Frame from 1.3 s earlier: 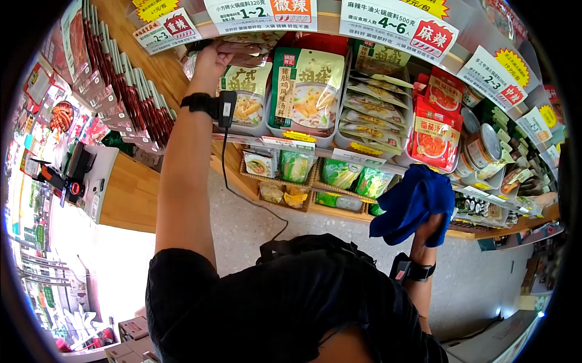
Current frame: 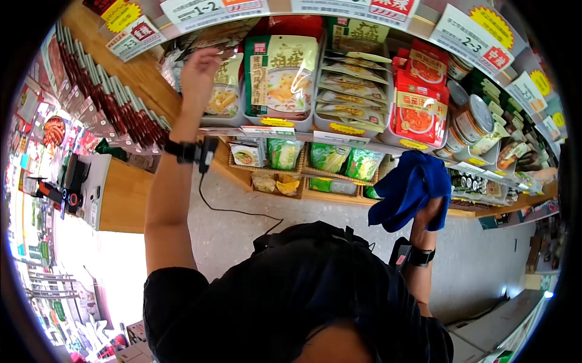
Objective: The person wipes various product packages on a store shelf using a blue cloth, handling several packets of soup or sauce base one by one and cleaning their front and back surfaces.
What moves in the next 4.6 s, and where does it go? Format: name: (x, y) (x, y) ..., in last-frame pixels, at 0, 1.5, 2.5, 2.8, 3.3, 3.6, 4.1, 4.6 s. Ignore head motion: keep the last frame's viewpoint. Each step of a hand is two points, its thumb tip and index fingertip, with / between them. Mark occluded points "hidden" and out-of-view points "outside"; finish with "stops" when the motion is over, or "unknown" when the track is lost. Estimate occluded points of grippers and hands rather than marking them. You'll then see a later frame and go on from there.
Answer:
blue cloth: (411, 191) (438, 180) (404, 150) (421, 131) (450, 179) (383, 173) (442, 186) (411, 193)
green and cream soup packet: (349, 121) (413, 151) (411, 92) (387, 155) (390, 108) (413, 92) (409, 124) (398, 106)
left hand: (218, 61)/(216, 52) (405, 130)/(403, 121) (390, 169)/(391, 131) (385, 141)/(401, 140) (366, 104)/(389, 102) (388, 120)/(420, 136) (383, 128)/(378, 104) (365, 113)/(396, 115)
right hand: (432, 170)/(427, 162) (420, 159)/(430, 132) (383, 156)/(388, 115) (415, 139)/(422, 112) (439, 157)/(453, 149) (386, 166)/(401, 143) (438, 170)/(443, 155) (384, 176)/(391, 169)

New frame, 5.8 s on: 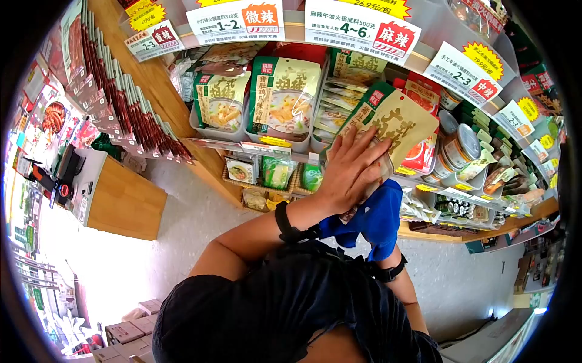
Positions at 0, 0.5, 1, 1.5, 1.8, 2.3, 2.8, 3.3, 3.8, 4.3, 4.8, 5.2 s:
blue cloth: (373, 221) (394, 196) (380, 189) (391, 213) (395, 219) (399, 219) (408, 217) (412, 221) (413, 224) (420, 217) (424, 217) (428, 203)
green and cream soup packet: (387, 136) (372, 154) (333, 118) (295, 67) (300, 65) stops
green and cream soup packet: hidden hidden hidden (345, 140) (345, 140) (345, 140) (345, 140) (349, 136) (360, 134) (399, 182) (393, 181) (370, 153)
left hand: (380, 177)/(385, 142) (338, 176)/(326, 135) (290, 131)/(291, 114) (275, 64)/(268, 50) (274, 67)/(275, 61) (291, 71)/(284, 66) (337, 145)/(340, 138) (337, 147)/(341, 146) (348, 127)/(351, 125) (387, 156)/(396, 149) (367, 184)/(372, 151) (354, 163)/(363, 158)
right hand: (347, 202)/(366, 173) (407, 189)/(401, 169) (401, 171)/(391, 158) (411, 199)/(404, 191) (415, 204)/(410, 197) (419, 203)/(413, 198) (427, 203)/(420, 195) (429, 207)/(424, 204) (428, 208)/(423, 203) (405, 195)/(435, 164) (429, 189)/(426, 184) (429, 188)/(427, 180)

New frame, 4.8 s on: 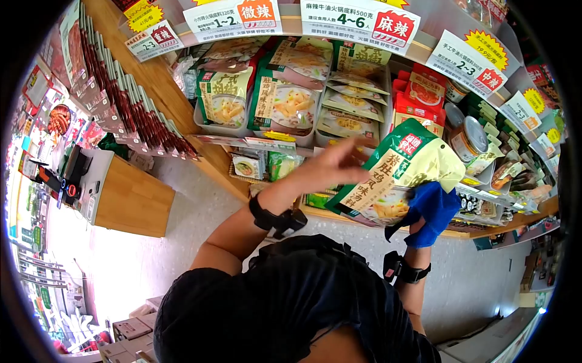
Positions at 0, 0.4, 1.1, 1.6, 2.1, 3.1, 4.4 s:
blue cloth: (430, 211) (433, 197) (407, 190) (418, 205) (379, 214) (377, 198) (403, 219)
green and cream soup packet: (398, 174) (374, 146) (383, 142) (395, 138) (377, 135) (385, 128) (339, 244)
left hand: (370, 177)/(375, 144) (357, 156)/(366, 151) (370, 145)/(384, 146) (363, 149)/(346, 113) (349, 132)/(367, 125) (377, 159)/(389, 134) (368, 210)/(372, 197)
right hand: (435, 183)/(432, 177) (434, 182)/(432, 173) (398, 167)/(405, 156) (397, 188)/(414, 172) (354, 207)/(364, 182) (379, 179)/(369, 159) (415, 206)/(409, 205)

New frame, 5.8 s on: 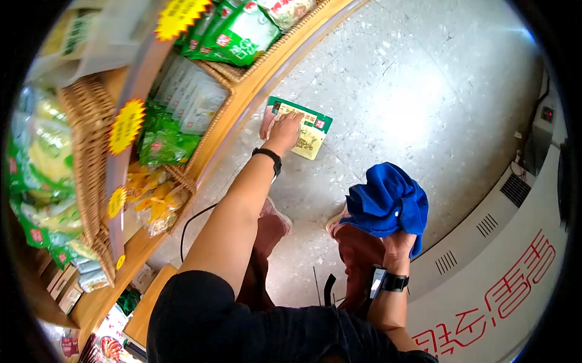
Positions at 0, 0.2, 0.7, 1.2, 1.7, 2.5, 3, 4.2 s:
blue cloth: (388, 203) (400, 192) (398, 197) hidden hidden hidden hidden hidden
green and cream soup packet: (296, 128) (295, 126) (307, 130) outside hidden hidden hidden hidden
left hand: (296, 130)/(302, 114) (307, 116)/(318, 103) (301, 136)/(300, 132) unknown
right hand: (407, 200)/(404, 183) (420, 195)/(412, 179) (406, 199)/(409, 179) unknown

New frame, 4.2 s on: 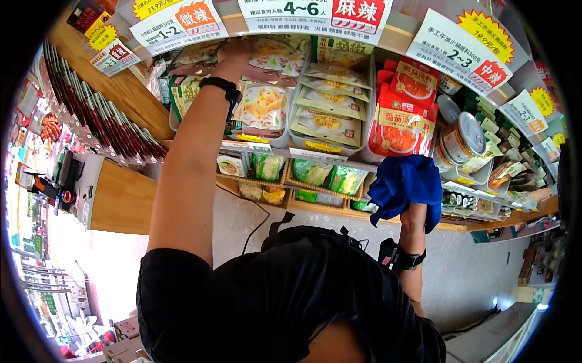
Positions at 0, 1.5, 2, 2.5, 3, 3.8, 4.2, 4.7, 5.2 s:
blue cloth: (406, 188) (406, 194) (405, 193) (405, 194) (404, 192) (404, 191) (390, 167) (403, 165) (370, 160)
green and cream soup packet: (327, 126) (327, 126) (327, 126) (337, 119) (334, 128) (341, 117) (354, 133) (350, 130) (311, 118)
left hand: (248, 47)/(244, 41) (310, 135)/(311, 133) (315, 130)/(320, 124) (319, 112)/(324, 107) (316, 132)/(326, 128) (325, 112)/(323, 108) (334, 115)/(343, 109) (290, 129)/(266, 79) (283, 126)/(314, 127)
right hand: (410, 172)/(413, 157) (410, 181)/(410, 168) (410, 179)/(412, 169) (410, 180)/(410, 171) (409, 177)/(407, 164) (404, 178)/(405, 165) (375, 147)/(385, 131) (388, 136)/(395, 126) (327, 156)/(339, 142)

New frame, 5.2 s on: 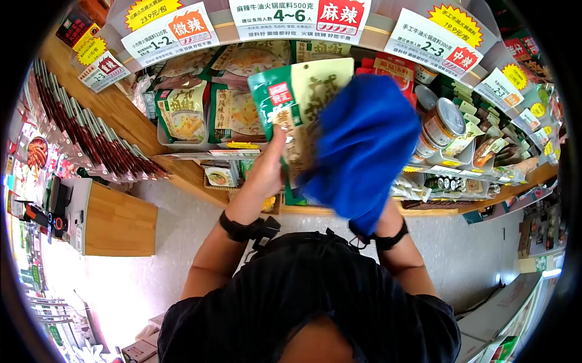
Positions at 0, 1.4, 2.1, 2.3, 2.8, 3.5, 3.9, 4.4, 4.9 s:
blue cloth: (362, 148) (366, 168) (313, 129) (318, 140) (319, 194) (316, 155) (352, 149) (330, 178) (352, 168)
green and cream soup packet: (300, 118) (304, 121) (294, 186) (289, 144) (297, 99) (301, 152) (303, 178) (309, 133) (343, 128)
left hand: (277, 126)/(305, 125) (269, 124)/(276, 117) (280, 144)/(309, 143) (272, 134)/(291, 120) (301, 124)/(287, 89) (299, 147)/(315, 144) (299, 160)/(297, 134) (297, 128)/(292, 101) (293, 156)/(277, 123)
right hand: (323, 149)/(332, 134) (347, 144)/(349, 128) (292, 142)/(295, 118) (286, 150)/(288, 122) (294, 191)/(292, 179) (300, 147)/(304, 137) (336, 142)/(338, 133) (301, 171)/(301, 155) (338, 151)/(344, 137)

